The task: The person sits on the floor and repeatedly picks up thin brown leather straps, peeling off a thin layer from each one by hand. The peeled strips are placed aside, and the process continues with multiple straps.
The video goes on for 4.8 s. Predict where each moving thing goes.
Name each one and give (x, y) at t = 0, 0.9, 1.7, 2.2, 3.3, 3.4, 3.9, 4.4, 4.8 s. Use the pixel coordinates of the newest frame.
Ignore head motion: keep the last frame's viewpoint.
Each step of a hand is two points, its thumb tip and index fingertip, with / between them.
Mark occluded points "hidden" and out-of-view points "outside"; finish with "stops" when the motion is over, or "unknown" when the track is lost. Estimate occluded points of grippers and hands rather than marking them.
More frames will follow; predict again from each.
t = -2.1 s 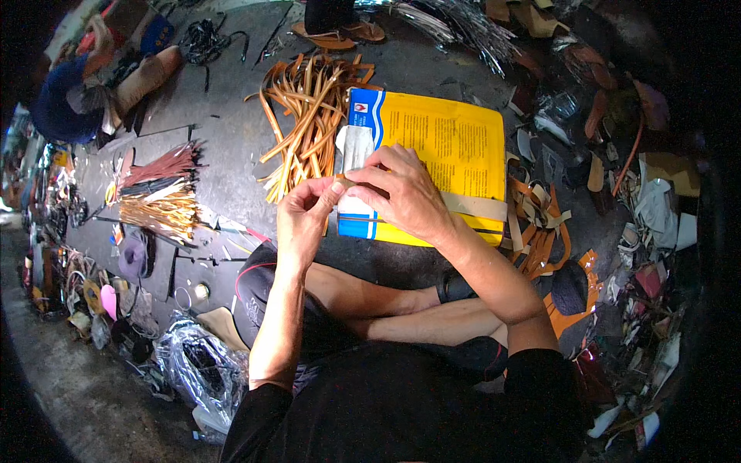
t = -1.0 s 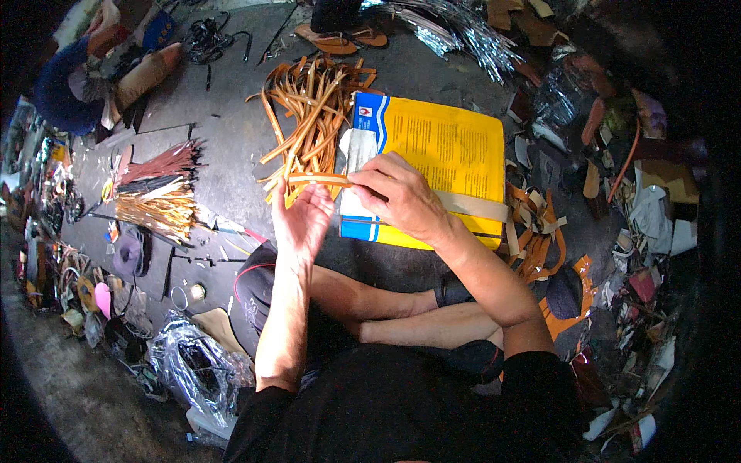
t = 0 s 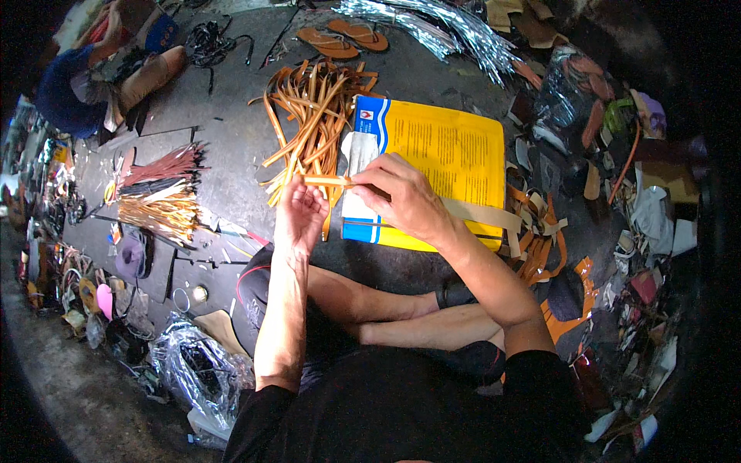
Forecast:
brown leather strap: (382, 186) (350, 186) (340, 187) (323, 183) (291, 189) (280, 182) (264, 91) hidden hidden
brown leather strap: hidden hidden hidden hidden hidden hidden hidden (572, 205) (607, 220)
left hand: (296, 178)/(307, 182) (304, 189)/(302, 195) (317, 185)/(316, 190) (306, 182)/(306, 187) (290, 189)/(291, 195) (273, 183)/(278, 185) (257, 121)/(256, 112) (295, 162)/(295, 139) (541, 263)/(552, 219)
right hand: (362, 194)/(364, 185) (367, 199)/(364, 187) (364, 198)/(363, 189) (363, 194)/(365, 188) (376, 205)/(371, 194) (376, 206)/(368, 184) (541, 198)/(541, 198) (590, 187)/(588, 184) (594, 261)/(587, 245)

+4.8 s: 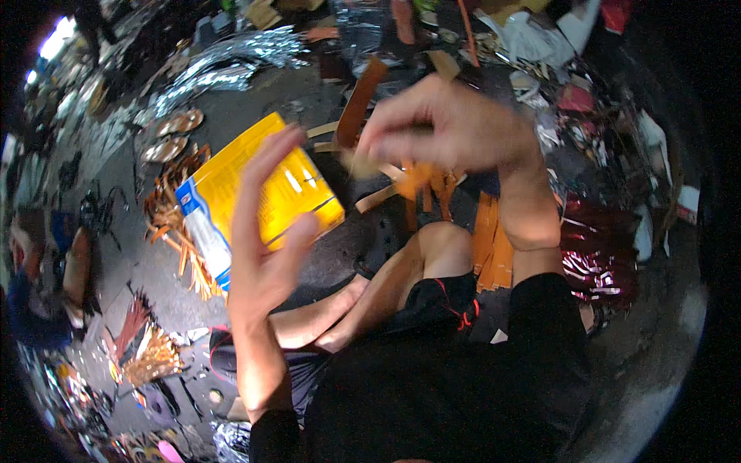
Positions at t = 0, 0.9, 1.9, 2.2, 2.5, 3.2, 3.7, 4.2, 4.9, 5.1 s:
brown leather strap: (361, 102) (283, 205) (288, 199) (287, 186) (286, 183) (291, 201) (293, 199) (286, 206) stops
dark cloth cap: (502, 172) (502, 172) (502, 172) (508, 177) (580, 238) hidden hidden hidden hidden hidden
left hand: (302, 210)/(290, 166) (201, 252)/(206, 252) (195, 255)/(198, 256) (192, 252)/(196, 255) (191, 251)/(192, 252) (202, 252)/(205, 251) (207, 252)/(210, 254) (206, 251)/(213, 254) (206, 257)/(212, 257) (207, 263)/(213, 264)
right hand: (382, 149)/(371, 141) (295, 160)/(296, 148) (461, 155)/(470, 146) (519, 193)/(531, 187) (586, 248)/(595, 249) (278, 192)/(277, 179) (216, 241)/(209, 238) (220, 255)/(215, 250) stops

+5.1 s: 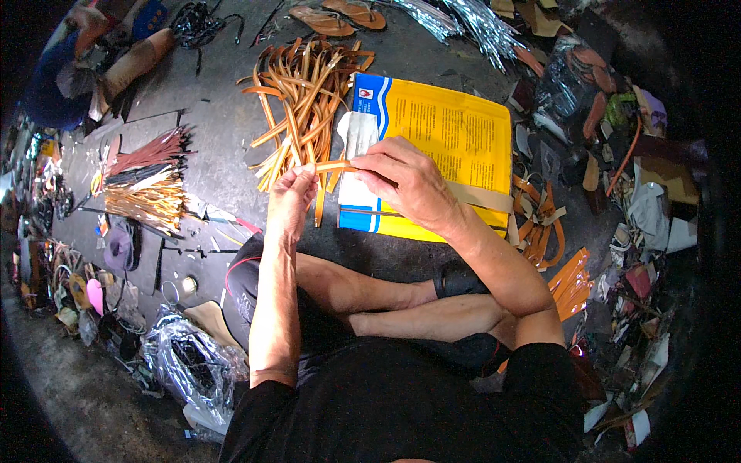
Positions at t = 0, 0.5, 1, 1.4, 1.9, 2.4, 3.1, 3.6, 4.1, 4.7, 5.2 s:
brown leather strap: (454, 192) (437, 188) (403, 180) (378, 171) (353, 165) (336, 158) (323, 162) (305, 163) (289, 165) (275, 91) hidden
left hand: (310, 166)/(314, 171) (330, 160)/(335, 170) (309, 162)/(309, 170) (293, 153)/(313, 155) (315, 160)/(318, 166) (280, 154)/(291, 160) (317, 159)/(319, 164) (305, 160)/(306, 165) (288, 163)/(289, 168) (248, 118)/(246, 101) (320, 160)/(320, 141)
right hand: (366, 177)/(362, 165) (361, 177)/(362, 166) (362, 177)/(362, 167) (357, 175)/(360, 164) (361, 176)/(360, 165) (355, 172)/(358, 162) (366, 172)/(365, 163) (365, 170)/(367, 164) (361, 174)/(359, 166) (546, 182)/(545, 177) (504, 168)/(511, 169)

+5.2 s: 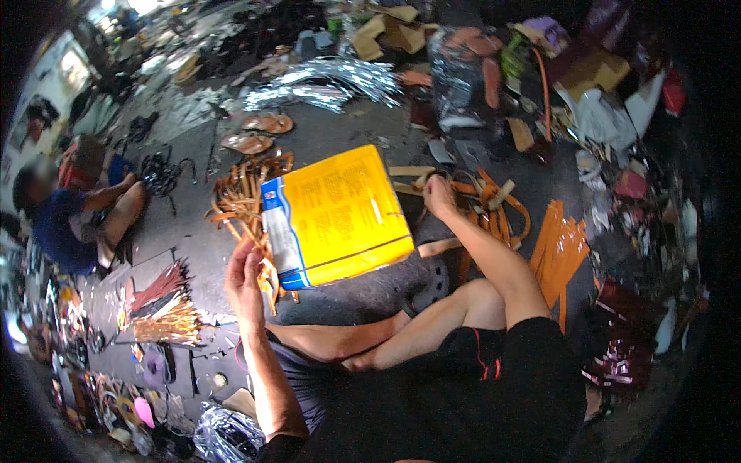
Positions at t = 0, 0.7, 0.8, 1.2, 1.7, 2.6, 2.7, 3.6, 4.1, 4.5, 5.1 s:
brown leather strap: (431, 179) (401, 224) (402, 224) (364, 216) (366, 217) (358, 224) (358, 224) (355, 228) (340, 233) (323, 236) (304, 243)
left hand: (254, 255)/(253, 243) (309, 281)/(306, 284) (289, 274)/(288, 279) (270, 246)/(270, 241) (271, 245)/(270, 247) (264, 249)/(272, 250) (268, 248)/(275, 249) (257, 248)/(266, 251) (260, 253)/(264, 256) (248, 249)/(263, 250) (260, 252)/(264, 257)
right hand: (425, 186)/(432, 183) (419, 211)/(421, 208) (431, 207)/(433, 205) (395, 181)/(399, 174) (284, 240)/(279, 231) (282, 252)/(282, 243) stops

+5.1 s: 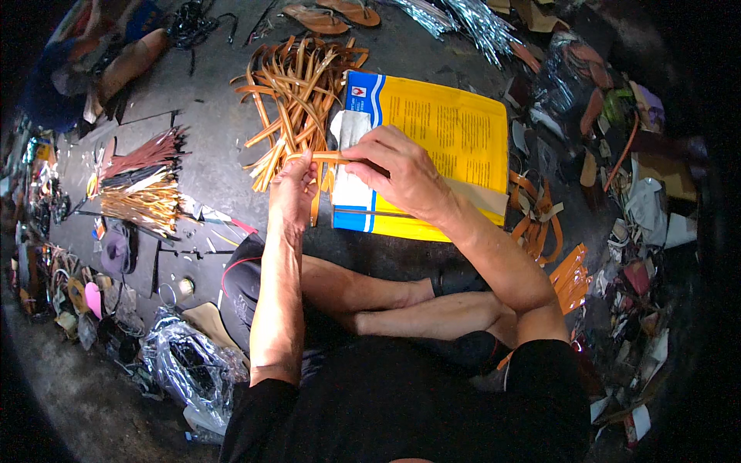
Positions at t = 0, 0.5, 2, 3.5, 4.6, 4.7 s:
brown leather strap: (376, 168) (348, 154) (313, 157) (276, 139) hidden hidden
left hand: (305, 151)/(307, 159) (293, 144)/(309, 151) (310, 150)/(316, 159) (242, 122)/(257, 121) (284, 163)/(284, 145) (285, 164)/(286, 144)
right hand: (355, 169)/(356, 158) (354, 167)/(357, 156) (363, 165)/(363, 155) (371, 195)/(364, 161) (598, 189)/(592, 180) (608, 190)/(602, 179)

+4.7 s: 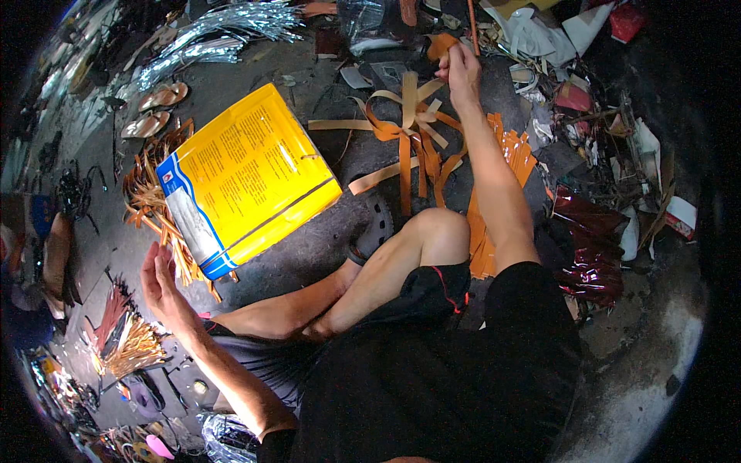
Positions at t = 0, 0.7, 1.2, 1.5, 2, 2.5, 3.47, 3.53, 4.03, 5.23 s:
brown leather strap: (439, 49) (322, 177) (274, 168) (278, 161) (276, 167) (271, 170) (263, 184) (263, 183) (244, 191) (199, 218)
left hand: (157, 259)/(155, 244) (202, 243)/(208, 247) (178, 229)/(186, 228) (184, 223)/(185, 227) (184, 222)/(190, 226) (186, 227)/(192, 226) (188, 243)/(190, 244) (185, 246)/(189, 245) (185, 227)/(192, 230) (181, 240)/(186, 241)
right hand: (450, 48)/(439, 45) (350, 174)/(358, 169) (310, 110)/(312, 98) (191, 209)/(183, 204) (201, 219)/(194, 215) (195, 223)/(194, 215) stops

